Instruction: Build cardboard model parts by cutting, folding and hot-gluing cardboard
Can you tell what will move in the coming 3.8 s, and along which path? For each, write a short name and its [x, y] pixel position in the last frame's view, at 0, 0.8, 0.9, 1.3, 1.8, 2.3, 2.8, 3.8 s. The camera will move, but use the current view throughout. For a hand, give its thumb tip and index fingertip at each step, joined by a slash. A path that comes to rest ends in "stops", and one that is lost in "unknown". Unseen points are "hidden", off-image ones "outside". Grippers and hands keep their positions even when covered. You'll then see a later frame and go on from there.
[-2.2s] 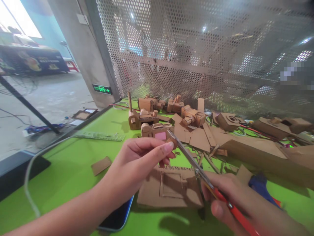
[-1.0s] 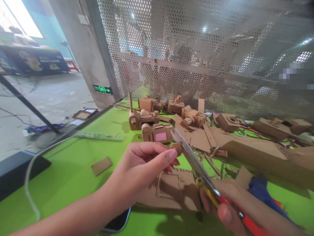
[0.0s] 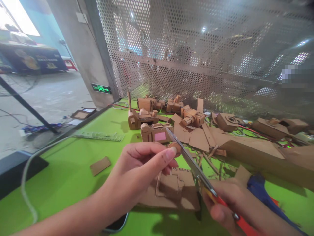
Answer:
red and yellow scissors: [205, 182] [206, 149] [207, 150] [205, 150] [204, 146] [201, 138] [200, 137] [196, 134]
small cardboard disc: [174, 149] [175, 155] [177, 157] [181, 159] [180, 164] [180, 168] [181, 169] [184, 172]
left hand: [180, 152]/[178, 166] [187, 160]/[172, 154] [188, 158]/[180, 153] [186, 165]/[186, 155] [181, 159]/[182, 158] [180, 167]/[183, 165] [178, 171]/[184, 174] [183, 165]/[176, 167]
right hand: [205, 212]/[217, 224] [209, 158]/[210, 151] [209, 157]/[210, 150] [207, 159]/[207, 152] [210, 156]/[209, 147] [201, 146]/[202, 139] unknown

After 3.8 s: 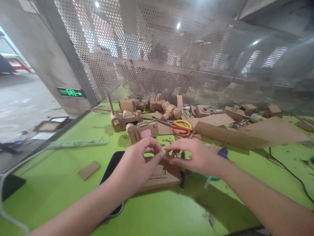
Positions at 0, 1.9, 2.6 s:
small cardboard disc: [166, 156] hidden [161, 140]
blue hot glue gun: [222, 155] hidden [198, 133]
left hand: [165, 151]/[160, 154] [172, 164]/[176, 163] [164, 138]/[164, 137]

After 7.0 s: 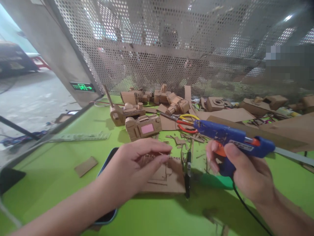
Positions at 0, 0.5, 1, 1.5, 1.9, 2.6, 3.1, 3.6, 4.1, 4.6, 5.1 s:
small cardboard disc: [166, 154] hidden hidden hidden hidden hidden hidden hidden hidden [180, 166] [180, 166]
blue hot glue gun: [232, 140] [222, 140] [223, 140] [222, 141] [222, 142] [217, 144] [219, 144] [218, 141] [223, 144] [271, 175] [266, 176]
smartphone: [107, 213] [107, 213] [107, 213] [107, 213] [107, 213] [107, 213] [107, 213] [107, 213] [107, 213] [107, 213] [109, 190]
left hand: [171, 155]/[173, 152] [174, 162]/[180, 166] [172, 164]/[177, 169] [176, 161]/[180, 168] [183, 198]/[179, 171] [189, 189]/[180, 178] [184, 194]/[179, 168] [181, 195]/[177, 170] [182, 198]/[178, 162] [158, 153]/[159, 151] [119, 168]/[122, 150]
right hand: [222, 143]/[212, 154] [216, 145]/[208, 159] [215, 148]/[207, 154] [213, 147]/[206, 153] [213, 148]/[205, 156] [209, 151]/[203, 159] [211, 150]/[205, 157] [209, 148]/[204, 152] [222, 153]/[222, 146] [292, 188]/[277, 177] [277, 182]/[278, 182]

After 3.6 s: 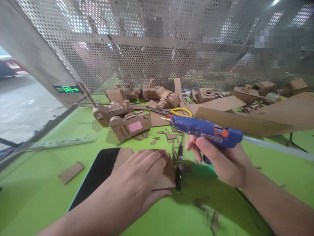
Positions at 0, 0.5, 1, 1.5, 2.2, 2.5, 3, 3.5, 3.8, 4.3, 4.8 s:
blue hot glue gun: [207, 132] [212, 134] [260, 158] [254, 160] [259, 161] stops
smartphone: [99, 170] [99, 170] [99, 170] [100, 188] [101, 190] [97, 185] [98, 185] [97, 186] stops
left hand: [171, 190]/[167, 166] [171, 193]/[167, 158] [136, 151]/[140, 149] [104, 171]/[109, 152] [116, 169]/[115, 155] [113, 154]/[107, 149] [98, 182]/[106, 146] [103, 178]/[111, 147] [106, 150]/[112, 152] [110, 146]/[110, 155] [111, 152]/[111, 155]
right hand: [193, 141]/[190, 144] [209, 144]/[209, 137] [278, 169]/[264, 161] [264, 166]/[264, 166] [197, 186]/[184, 172] [195, 162]/[176, 156] [194, 160]/[176, 151] [195, 159]/[177, 152] [194, 160]/[176, 153] stops

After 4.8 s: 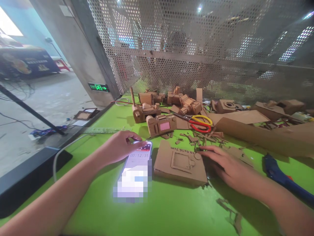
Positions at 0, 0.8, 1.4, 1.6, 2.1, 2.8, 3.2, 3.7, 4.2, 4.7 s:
left hand: [150, 143]/[142, 147] [143, 181]/[147, 137] [141, 141]/[138, 138] [139, 142]/[137, 142] [139, 146]/[138, 141] [148, 160]/[142, 141] [143, 132]/[138, 140] [148, 136]/[140, 140] [144, 159]/[141, 150] [150, 144]/[141, 143]
right hand: [213, 163]/[197, 155] [212, 162]/[197, 155] [212, 162]/[197, 156] [211, 162]/[197, 155] [211, 162]/[197, 156] [210, 162]/[196, 155] [211, 162]/[197, 155] [212, 162]/[197, 156] [212, 161]/[198, 156] [213, 164]/[204, 158]

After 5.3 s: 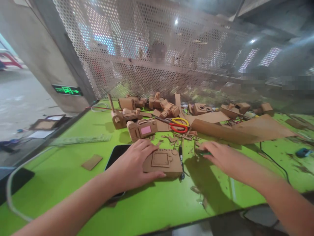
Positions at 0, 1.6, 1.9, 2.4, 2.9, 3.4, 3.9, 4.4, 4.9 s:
green utility knife: [203, 153] [190, 126] [181, 134] [185, 143] [185, 143] [186, 143] stops
left hand: [165, 175]/[158, 150] [158, 183]/[154, 151] [157, 185]/[154, 153] [157, 183]/[156, 155] [157, 184]/[156, 156] [157, 184]/[156, 155] [158, 188]/[156, 151] [156, 183]/[160, 154] [154, 181]/[161, 152]
right hand: [206, 156]/[202, 154] [181, 124]/[180, 134] [178, 128]/[169, 136] [171, 154]/[167, 149] [172, 157]/[166, 152] [172, 158]/[166, 152] [172, 158]/[166, 152] [172, 158]/[166, 155] [174, 157]/[168, 155]

